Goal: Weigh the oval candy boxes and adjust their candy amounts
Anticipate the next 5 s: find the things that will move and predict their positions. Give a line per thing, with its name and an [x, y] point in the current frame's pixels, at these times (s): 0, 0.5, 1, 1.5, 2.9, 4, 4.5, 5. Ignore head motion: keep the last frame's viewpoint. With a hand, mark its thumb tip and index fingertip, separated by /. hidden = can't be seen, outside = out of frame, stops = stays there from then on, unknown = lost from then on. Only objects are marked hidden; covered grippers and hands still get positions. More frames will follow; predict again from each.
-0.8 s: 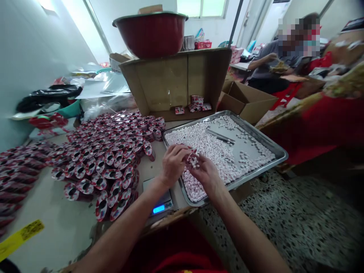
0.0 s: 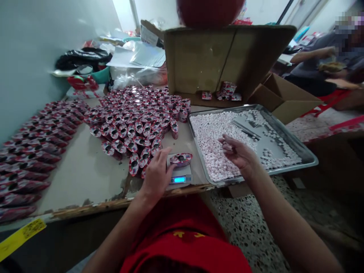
oval red patterned candy box: [181, 159] [181, 160] [181, 160] [181, 160] [181, 160] [192, 158] [48, 204] [46, 203]
left hand: [171, 162]/[173, 150] [141, 168]/[142, 162] [137, 174]/[138, 169] [142, 174]/[145, 170] [152, 173]/[153, 170] [188, 165]/[189, 159] [44, 201]/[44, 196] [144, 175]/[139, 158]
right hand: [223, 140]/[227, 136] [219, 145]/[220, 140] [182, 149]/[183, 146] [177, 149]/[177, 147] [224, 148]/[226, 141] unknown

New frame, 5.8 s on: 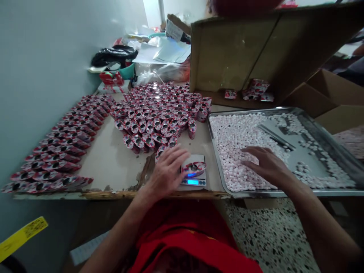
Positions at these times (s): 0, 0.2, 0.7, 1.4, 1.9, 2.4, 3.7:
oval red patterned candy box: [194, 169] [190, 171] [190, 171] [190, 171] [200, 164] [72, 170] hidden
left hand: [185, 171]/[192, 156] [172, 167]/[184, 149] [169, 166]/[183, 150] [181, 168]/[180, 154] [203, 171]/[204, 155] [75, 170]/[76, 161] [120, 181]/[116, 170]
right hand: [243, 161]/[240, 152] [246, 168]/[242, 156] [235, 166]/[233, 162] [239, 155]/[239, 151] [241, 144]/[247, 150] [196, 157]/[196, 155] [231, 161]/[233, 153]

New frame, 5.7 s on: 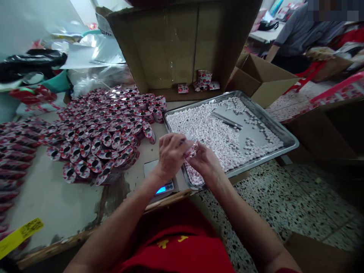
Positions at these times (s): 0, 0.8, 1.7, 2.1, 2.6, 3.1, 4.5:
oval red patterned candy box: [191, 149] [153, 171] [153, 171] [153, 171] [153, 171] [153, 171] outside
left hand: [186, 147]/[192, 144] [147, 182]/[136, 164] [115, 193]/[103, 180] [122, 194]/[111, 180] [121, 193]/[114, 180] [132, 185]/[125, 171] outside

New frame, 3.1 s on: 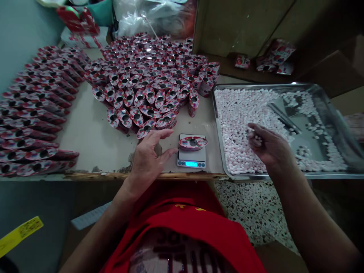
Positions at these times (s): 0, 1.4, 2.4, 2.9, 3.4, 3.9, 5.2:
oval red patterned candy box: [193, 143] [46, 127] [67, 145] [64, 145] [61, 145] stops
oval red patterned candy box: [146, 129] [146, 129] [194, 140] [195, 142] [195, 142] [195, 142] [137, 134]
left hand: [174, 149]/[172, 133] [57, 132]/[47, 118] [70, 151]/[71, 138] unknown

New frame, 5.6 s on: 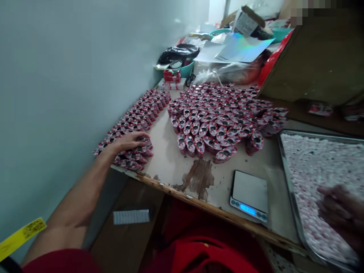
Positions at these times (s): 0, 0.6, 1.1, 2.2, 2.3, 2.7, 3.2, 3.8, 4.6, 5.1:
oval red patterned candy box: [142, 140] [147, 142] [152, 144] stops
oval red patterned candy box: [181, 143] [172, 143] [263, 188] [259, 185] [259, 185] [257, 185] outside [264, 178] [257, 183] [257, 183]
left hand: [151, 141]/[150, 137] [179, 142]/[173, 136] [259, 194]/[272, 181] [233, 187]/[229, 163] [234, 190]/[231, 167] [241, 192]/[243, 177] [357, 201]/outside [263, 183]/[252, 169] [216, 175]/[215, 167] [233, 184]/[228, 168]

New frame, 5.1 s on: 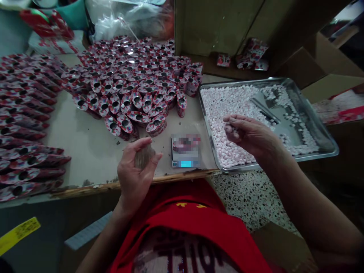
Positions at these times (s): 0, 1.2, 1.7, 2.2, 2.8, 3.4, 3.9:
oval red patterned candy box: [187, 143] [191, 131] [40, 111] [44, 144] [51, 140] stops
oval red patterned candy box: [126, 124] [126, 124] [126, 124] [126, 124] [129, 124] [188, 140] [187, 143]
left hand: [159, 155]/[150, 141] [196, 138]/[188, 128] [45, 119]/[16, 98] [45, 146]/[33, 132] [14, 149]/outside [43, 167]/[23, 154] [89, 163]/[66, 151]
right hand: [227, 122]/[224, 122] [219, 134]/[217, 126] unknown

